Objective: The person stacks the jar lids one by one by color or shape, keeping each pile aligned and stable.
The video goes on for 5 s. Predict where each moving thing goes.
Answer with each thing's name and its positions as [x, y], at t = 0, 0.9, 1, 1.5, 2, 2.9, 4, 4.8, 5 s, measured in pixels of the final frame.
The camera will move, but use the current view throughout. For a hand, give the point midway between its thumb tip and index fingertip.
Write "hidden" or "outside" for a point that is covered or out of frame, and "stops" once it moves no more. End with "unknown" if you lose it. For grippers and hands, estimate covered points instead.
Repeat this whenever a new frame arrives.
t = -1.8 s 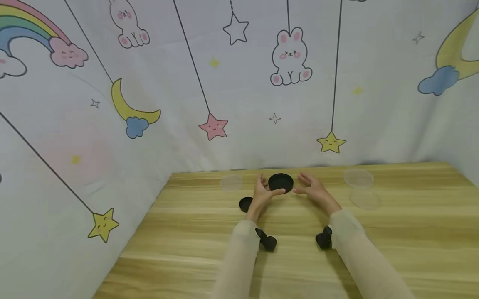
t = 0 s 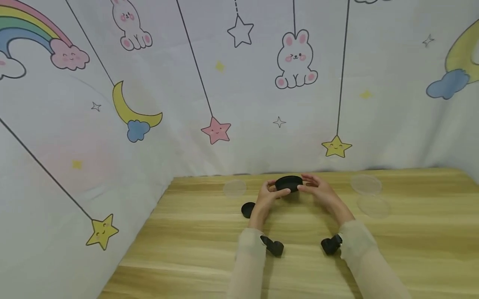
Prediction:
large black jar lid: [289, 184] [309, 177] [314, 178] [330, 199] [335, 216] [335, 224] stops
left hand: [278, 183] [294, 177] [298, 179] [315, 195] [321, 214] [322, 222] [291, 198] [228, 195] [231, 200]
right hand: [295, 179] [317, 172] [321, 174] [339, 189] [341, 207] [340, 216] [323, 191] [262, 195] [260, 198]

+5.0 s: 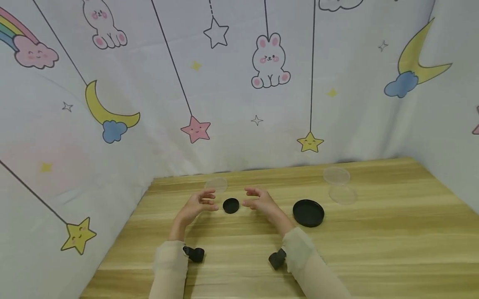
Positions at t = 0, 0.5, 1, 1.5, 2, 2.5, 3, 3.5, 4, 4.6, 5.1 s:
small black jar lid: [231, 205] [231, 205] [231, 205] [231, 205] [230, 196] [233, 180] [254, 163] [292, 167] [307, 180] [309, 197] [308, 206]
left hand: [213, 197] [219, 201] [223, 205] [223, 204] [225, 194] [226, 180] [248, 164] [284, 170] [298, 182] [300, 197] [303, 204]
right hand: [240, 194] [236, 200] [232, 203] [230, 203] [231, 195] [234, 179] [255, 162] [290, 163] [305, 177] [307, 194] [307, 202]

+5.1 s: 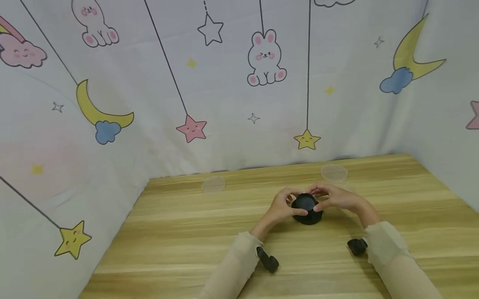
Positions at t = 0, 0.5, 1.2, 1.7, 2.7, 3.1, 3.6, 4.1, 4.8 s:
left hand: [301, 202] [299, 207] [300, 207] [300, 207] [296, 199] [266, 185] [198, 183] [185, 189] [197, 191]
right hand: [304, 200] [302, 205] [303, 205] [304, 205] [303, 195] [298, 182] [256, 170] [236, 186] [230, 184]

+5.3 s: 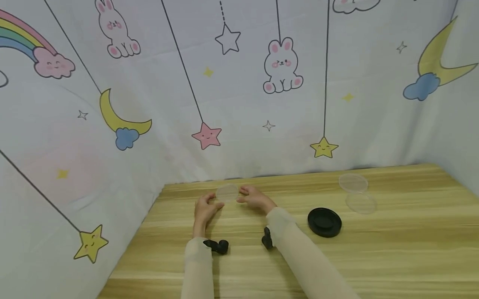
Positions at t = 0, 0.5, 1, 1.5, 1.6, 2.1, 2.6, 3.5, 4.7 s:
clear plastic lid: [228, 194] [228, 193] [234, 192] [239, 191] [240, 191] [253, 189] [258, 202] [261, 218] [262, 223]
left hand: [216, 197] [218, 195] [223, 194] [227, 192] [228, 190] [242, 190] [247, 206] [248, 219] [249, 223]
right hand: [235, 191] [237, 190] [241, 189] [245, 189] [247, 188] [260, 186] [264, 199] [267, 218] [267, 224]

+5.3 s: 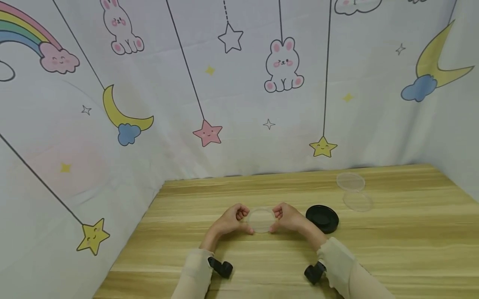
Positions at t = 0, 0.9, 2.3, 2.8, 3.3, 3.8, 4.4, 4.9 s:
wider clear plastic lid: [350, 181] [350, 181] [350, 181] [353, 182] [354, 178] [350, 174] [334, 167] [306, 171]
left hand: [247, 221] [255, 198] [333, 182] [337, 186] [336, 179] [331, 172] [319, 166] [290, 171]
right hand: [267, 220] [271, 195] [362, 180] [360, 184] [356, 177] [349, 170] [336, 168] [309, 169]

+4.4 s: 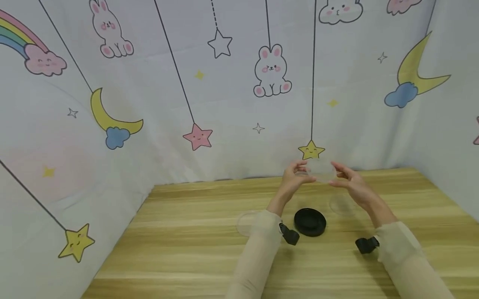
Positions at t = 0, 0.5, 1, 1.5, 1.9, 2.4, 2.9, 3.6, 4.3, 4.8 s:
wider clear plastic lid: [320, 170] [293, 174] [257, 198] [250, 213] [250, 220] stops
left hand: [307, 169] [278, 174] [244, 194] [239, 209] [240, 217] [240, 219] [240, 218] [239, 209] [283, 189] [318, 185]
right hand: [323, 171] [297, 172] [261, 195] [253, 209] [253, 216] [252, 218] [253, 217] [255, 206] [302, 174] [340, 175]

